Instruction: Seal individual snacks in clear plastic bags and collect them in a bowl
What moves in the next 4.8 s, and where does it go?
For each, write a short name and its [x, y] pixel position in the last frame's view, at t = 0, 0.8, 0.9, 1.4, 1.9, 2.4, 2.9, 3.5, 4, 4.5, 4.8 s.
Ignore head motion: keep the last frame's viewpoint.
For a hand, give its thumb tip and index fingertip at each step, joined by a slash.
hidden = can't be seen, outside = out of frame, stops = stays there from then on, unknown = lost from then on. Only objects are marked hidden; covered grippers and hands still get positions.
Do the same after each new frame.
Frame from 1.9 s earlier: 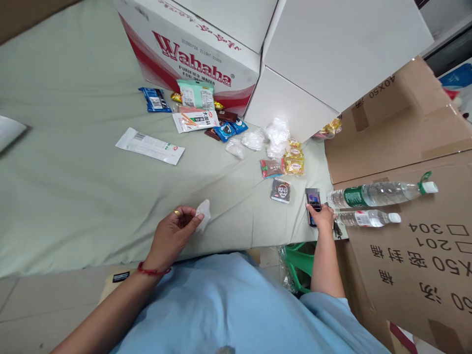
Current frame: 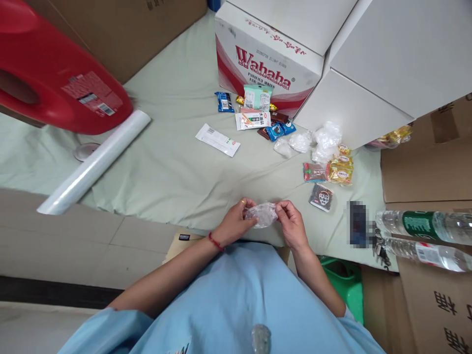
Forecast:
clear plastic bag: [263, 213] [239, 231] [240, 232] [236, 212] [244, 206] [230, 204] [228, 206] [234, 205] [236, 200] [244, 183] [250, 189]
left hand: [259, 220]/[255, 208] [231, 211]/[229, 222] [229, 212]/[231, 219] [226, 209]/[225, 209] [230, 219]/[235, 209] [209, 199]/[214, 204] [192, 188]/[194, 193] [211, 208]/[208, 196] [223, 181]/[222, 193] [221, 172]/[212, 167] [246, 209]/[239, 190]
right hand: [277, 206]/[276, 210] [252, 235]/[251, 232] [254, 237]/[253, 233] [252, 218]/[256, 218] [234, 216]/[234, 216] [239, 215]/[242, 217] [273, 217]/[276, 219] [252, 199]/[251, 194] [256, 207]/[253, 206] [264, 217]/[257, 208] [237, 223]/[226, 220]

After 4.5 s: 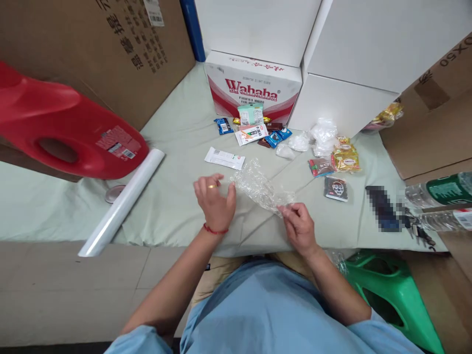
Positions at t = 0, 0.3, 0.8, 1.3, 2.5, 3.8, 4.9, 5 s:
clear plastic bag: [258, 187] [265, 193] [262, 199] [246, 210] [258, 206] [260, 213] stops
blue snack packet: [278, 137] [278, 137] [278, 137] [278, 137] [278, 137] [288, 124] [252, 199] [255, 200]
left hand: [235, 182]/[226, 179] [265, 212]/[255, 197] [253, 203]/[254, 204] [207, 206]/[208, 210] [238, 198]/[237, 186] [235, 207]/[234, 189] unknown
right hand: [285, 216]/[276, 210] [259, 230]/[248, 230] [269, 187]/[273, 183] [278, 181]/[278, 186] [289, 185]/[289, 191] [292, 125]/[293, 118] [261, 204]/[246, 193] [261, 216]/[246, 193]

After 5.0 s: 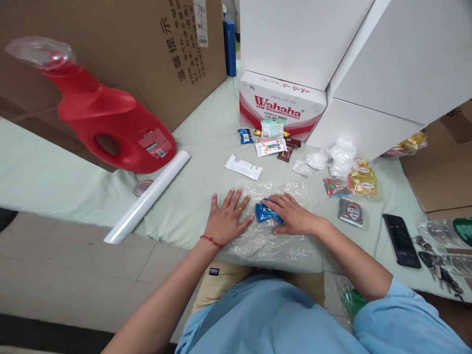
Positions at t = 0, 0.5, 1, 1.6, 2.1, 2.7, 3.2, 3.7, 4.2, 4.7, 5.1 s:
clear plastic bag: [271, 226] [271, 226] [271, 226] [270, 221] [269, 207] [269, 206] [258, 207] [262, 213] [281, 209] [278, 211] [262, 204]
blue snack packet: [268, 211] [264, 214] [266, 213] [270, 213] [270, 213] [270, 213] [269, 211] [267, 212] [272, 207] [271, 209] [261, 204]
left hand: [251, 217]/[251, 197] [251, 217]/[251, 197] [251, 217]/[251, 197] [231, 236]/[251, 225] [235, 215]/[235, 220] [231, 221]/[239, 212] [262, 220]/[272, 210] [215, 198]/[227, 196] [273, 214]/[275, 208] [273, 228]/[279, 215] [271, 243]/[276, 238]
right hand: [272, 229]/[261, 203] [269, 220]/[254, 207] [271, 222]/[258, 209] [294, 258]/[288, 250] [297, 213]/[294, 214] [283, 187]/[283, 178] [272, 202]/[264, 202] [274, 222]/[259, 219] [273, 226]/[260, 223] [293, 211]/[291, 209] [253, 212]/[260, 204]

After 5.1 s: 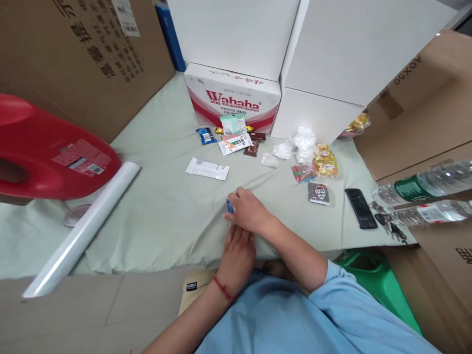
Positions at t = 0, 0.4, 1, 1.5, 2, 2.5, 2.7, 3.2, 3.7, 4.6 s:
clear plastic bag: [231, 205] [249, 199] hidden hidden [332, 181] stops
blue snack packet: [231, 205] [249, 199] hidden hidden [332, 181] stops
clear plastic bag: [270, 160] [270, 160] [270, 160] [270, 160] [256, 172] [256, 208] [260, 217] [259, 217] [258, 218] [252, 224]
left hand: [248, 241]/[253, 235] [217, 240]/[221, 234] [212, 239]/[219, 230] [212, 240]/[218, 230] [207, 237]/[214, 233] [252, 201]/[247, 208] [253, 207]/[249, 214] [255, 221]/[251, 221] [234, 215]/[230, 209] [231, 206]/[238, 217]
right hand: [224, 214]/[230, 204] [254, 204]/[250, 198] unknown

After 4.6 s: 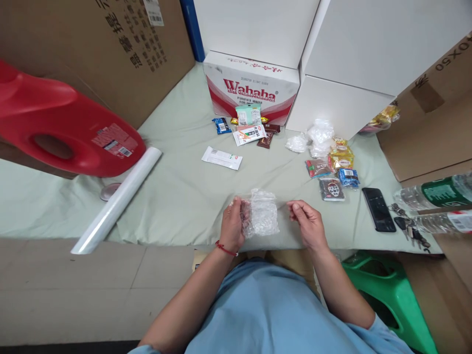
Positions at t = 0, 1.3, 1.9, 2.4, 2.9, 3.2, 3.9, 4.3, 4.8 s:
clear plastic bag: [261, 213] [271, 219] [257, 213] [255, 213] [279, 227] [272, 243] [275, 244] [265, 221] [258, 180]
left hand: [242, 194]/[248, 206] [239, 195]/[252, 200] [225, 192]/[241, 195] [238, 227]/[245, 205] [225, 217]/[248, 220] [253, 214]/[251, 211] [273, 235]/[270, 213] [243, 205]/[243, 207] [234, 186]/[221, 181]
right hand: [293, 206]/[286, 206] [290, 210]/[283, 209] [300, 198]/[301, 195] [267, 194]/[269, 207] [261, 213]/[267, 216] [260, 230]/[266, 235] [271, 233]/[270, 230] [279, 211]/[279, 216] [286, 181]/[287, 188]

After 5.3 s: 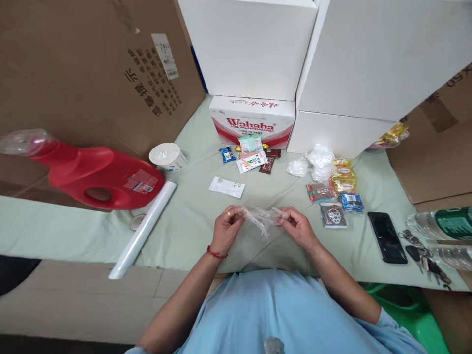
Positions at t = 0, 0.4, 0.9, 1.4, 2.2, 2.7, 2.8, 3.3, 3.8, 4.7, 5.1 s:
clear plastic bag: [263, 219] [264, 233] [267, 233] [268, 237] [275, 226] [266, 226] [263, 226] [268, 227] [268, 227] [268, 227] [285, 230]
bowl of snack packets: hidden hidden hidden [195, 116] [195, 116] [195, 116] [195, 116] [193, 114] [191, 130] [207, 163] [207, 163]
left hand: [246, 216]/[245, 207] [238, 252]/[247, 245] [252, 234]/[254, 222] [252, 239]/[254, 222] [250, 222]/[250, 207] [241, 214]/[244, 209] [231, 201]/[235, 202] [206, 135]/[203, 123] [204, 147]/[205, 146] [249, 223]/[251, 209] [250, 228]/[252, 212]
right hand: [279, 220]/[282, 223] [292, 207]/[295, 211] [291, 212]/[290, 214] [278, 206]/[276, 202] [273, 219]/[263, 210] [279, 233]/[267, 226] [267, 237]/[256, 231] [265, 240]/[257, 233] [265, 238]/[258, 232] [269, 255]/[263, 244] [289, 183]/[287, 185]

